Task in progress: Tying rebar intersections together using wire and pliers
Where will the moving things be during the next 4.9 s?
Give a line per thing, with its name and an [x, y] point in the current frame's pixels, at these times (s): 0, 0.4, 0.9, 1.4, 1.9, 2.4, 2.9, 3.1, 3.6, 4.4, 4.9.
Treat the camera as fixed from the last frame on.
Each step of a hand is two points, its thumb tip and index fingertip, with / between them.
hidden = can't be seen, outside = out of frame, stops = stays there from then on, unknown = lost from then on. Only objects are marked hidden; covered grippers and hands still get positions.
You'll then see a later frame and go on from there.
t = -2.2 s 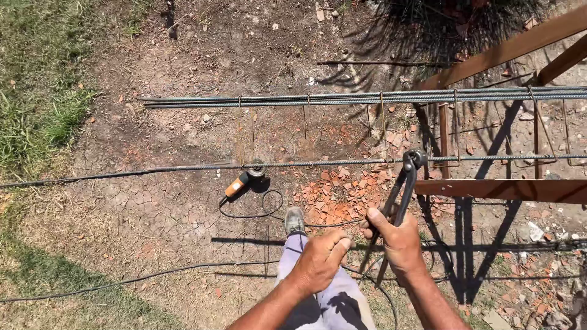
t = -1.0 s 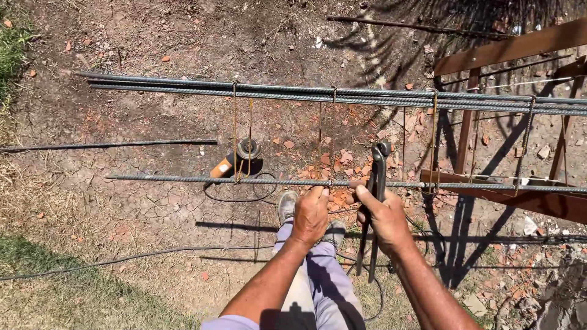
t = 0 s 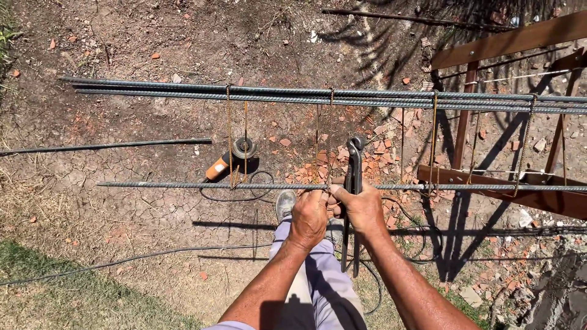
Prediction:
long steel pincer pliers: [353, 192] [357, 182] [360, 184] [342, 199] [361, 193] [361, 194] [358, 198] [353, 197] [350, 197] [349, 199] [344, 192]
folded bundle of tie wire: hidden hidden hidden hidden hidden [283, 234] [280, 232] [278, 233] [278, 239] [297, 261] [308, 274]
left hand: [326, 195]/[326, 189] [327, 190]/[327, 187] [327, 194]/[326, 194] [327, 202]/[323, 204] [328, 196]/[323, 203] [330, 192]/[326, 192] [329, 193]/[326, 178] [326, 192]/[323, 176] [330, 189]/[326, 193] [327, 194]/[324, 200] [318, 206]/[321, 188]
right hand: [334, 189]/[338, 180] [343, 169]/[338, 159] [339, 174]/[337, 175] [340, 202]/[339, 196] [350, 202]/[360, 187] [343, 193]/[356, 181] [340, 187]/[340, 189] [340, 183]/[338, 181] [340, 179]/[336, 184] [324, 192]/[329, 186] [324, 193]/[339, 185]

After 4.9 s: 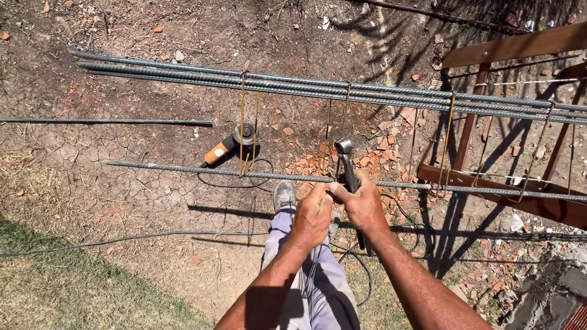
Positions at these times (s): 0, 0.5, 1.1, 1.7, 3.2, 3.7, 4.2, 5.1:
long steel pincer pliers: [352, 185] [353, 188] [390, 223] [374, 286] [349, 270] [343, 242] [341, 240] [343, 253]
folded bundle of tie wire: [310, 266] [319, 283] [309, 298] [320, 292] [306, 293] [315, 302] [325, 308] [339, 300]
left hand: [325, 198]/[328, 180] [331, 208]/[337, 196] [336, 211]/[335, 196] [342, 216]/[338, 201] [339, 222]/[331, 226] [355, 238]/[331, 237] [359, 220]/[347, 234] [372, 238]/[348, 232]
right hand: [332, 185]/[346, 178] [333, 186]/[344, 179] [378, 221]/[381, 201] [376, 310]/[362, 273] [328, 289]/[341, 299] [329, 270]/[340, 270] [330, 290]/[347, 283] [333, 299]/[333, 296]

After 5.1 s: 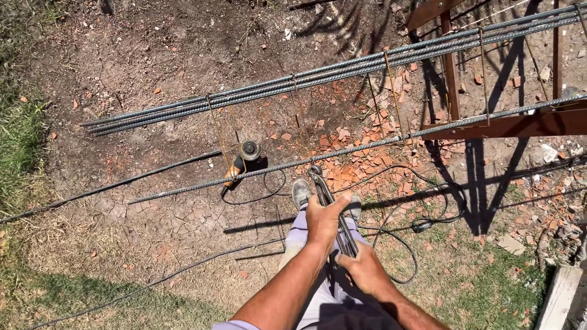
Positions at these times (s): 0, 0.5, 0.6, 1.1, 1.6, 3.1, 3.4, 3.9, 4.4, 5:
long steel pincer pliers: [334, 215] [334, 220] [332, 220] [328, 222] [319, 217] [318, 220] [317, 219] [313, 217] stops
folded bundle of tie wire: [337, 252] [341, 248] [342, 247] [343, 249] [329, 246] [327, 249] [327, 248] [319, 245] [322, 245] [323, 238]
left hand: [348, 194]/[333, 198] [335, 191]/[327, 205] [335, 189]/[333, 197] [329, 188]/[324, 198] [334, 192]/[319, 196] [331, 196]/[314, 202] [331, 195]/[314, 201] [330, 197]/[313, 199] [334, 193]/[315, 200] [333, 192]/[313, 198]
right hand: [339, 257]/[339, 255] [342, 245]/[334, 238] [343, 247]/[332, 232] [342, 249]/[324, 239] [323, 246]/[316, 242] [321, 253]/[312, 249] [319, 252]/[315, 249] [308, 245]/[305, 253] [312, 243]/[309, 254] [309, 244]/[308, 245]

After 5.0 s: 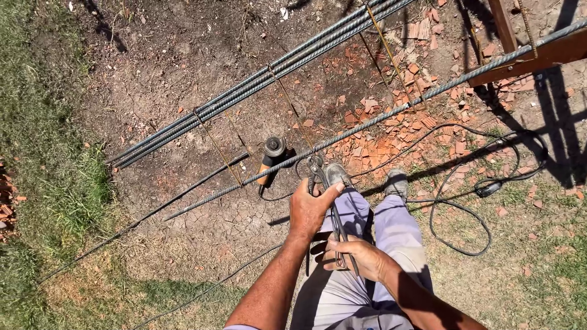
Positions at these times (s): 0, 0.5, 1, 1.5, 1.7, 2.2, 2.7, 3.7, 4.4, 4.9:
long steel pincer pliers: [325, 213] [320, 211] [316, 212] [314, 214] [317, 215] [312, 214] [304, 214] [321, 204] [329, 199] [339, 227]
folded bundle of tie wire: [338, 238] [326, 238] [319, 243] [317, 244] [321, 246] [314, 245] [302, 248] hidden hidden [348, 247]
left hand: [340, 186]/[320, 197] [335, 184]/[318, 194] [332, 186]/[319, 194] [333, 186]/[310, 198] [333, 188]/[313, 194] [329, 182]/[310, 186] [324, 184]/[315, 193] [342, 200]/[327, 199] [350, 194]/[335, 193] [351, 204]/[349, 182]
right hand: [329, 244]/[329, 244] [315, 244]/[308, 244] [311, 249]/[303, 244] [304, 255]/[298, 258] [307, 258]/[297, 253] [300, 250]/[303, 245] [294, 244]/[289, 242] [323, 242]/[319, 239] [339, 242]/[338, 239] [337, 268]/[342, 258]

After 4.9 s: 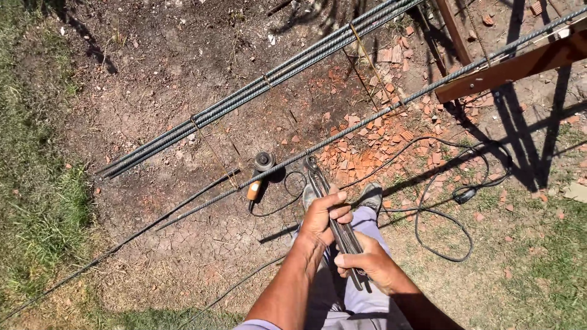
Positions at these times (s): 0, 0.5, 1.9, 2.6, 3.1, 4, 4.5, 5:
long steel pincer pliers: [336, 220] [330, 218] [307, 221] [303, 212] [307, 221] [314, 214] [313, 220] [314, 223]
folded bundle of tie wire: [345, 238] [346, 246] [312, 252] [310, 254] [308, 255] hidden hidden [324, 263]
left hand: [345, 197]/[342, 178] [344, 191]/[341, 197] [328, 213]/[314, 211] [329, 205]/[302, 213] [326, 214]/[315, 218] [333, 209]/[313, 207] [336, 215]/[319, 217] [332, 215]/[322, 220]
right hand: [336, 259]/[340, 251] [327, 259]/[333, 260] [298, 258]/[294, 255] [303, 253]/[302, 255] [290, 269]/[290, 273] [318, 262]/[316, 251] [308, 271]/[325, 272] [321, 259]/[315, 262]

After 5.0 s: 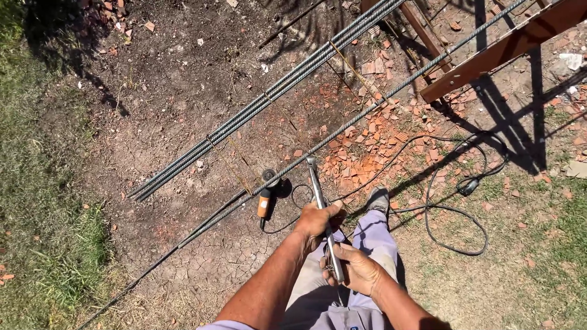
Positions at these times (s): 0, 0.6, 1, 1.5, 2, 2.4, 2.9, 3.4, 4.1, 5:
long steel pincer pliers: [324, 215] [322, 213] [323, 212] [328, 209] [325, 215] [336, 210] [332, 216] [371, 227] [519, 232] [540, 197]
folded bundle of tie wire: [338, 252] [339, 246] [338, 241] [338, 236] [337, 243] [344, 246] [352, 249] [360, 251] [375, 265] [433, 264]
left hand: [339, 206]/[330, 212] [336, 205]/[328, 206] [342, 193]/[326, 207] [340, 193]/[340, 197] [339, 203]/[332, 207] [341, 198]/[320, 204] [343, 196]/[344, 199] [364, 218]/[348, 222] [393, 209]/[396, 204] [473, 214]/[466, 226]
right hand: [335, 247]/[330, 253] [321, 249]/[325, 247] [321, 253]/[325, 250] [330, 249]/[335, 246] [321, 259]/[323, 256] [338, 253]/[356, 248] [333, 266]/[336, 269] [375, 265]/[382, 258] [504, 225]/[479, 224] [514, 186]/[501, 190]

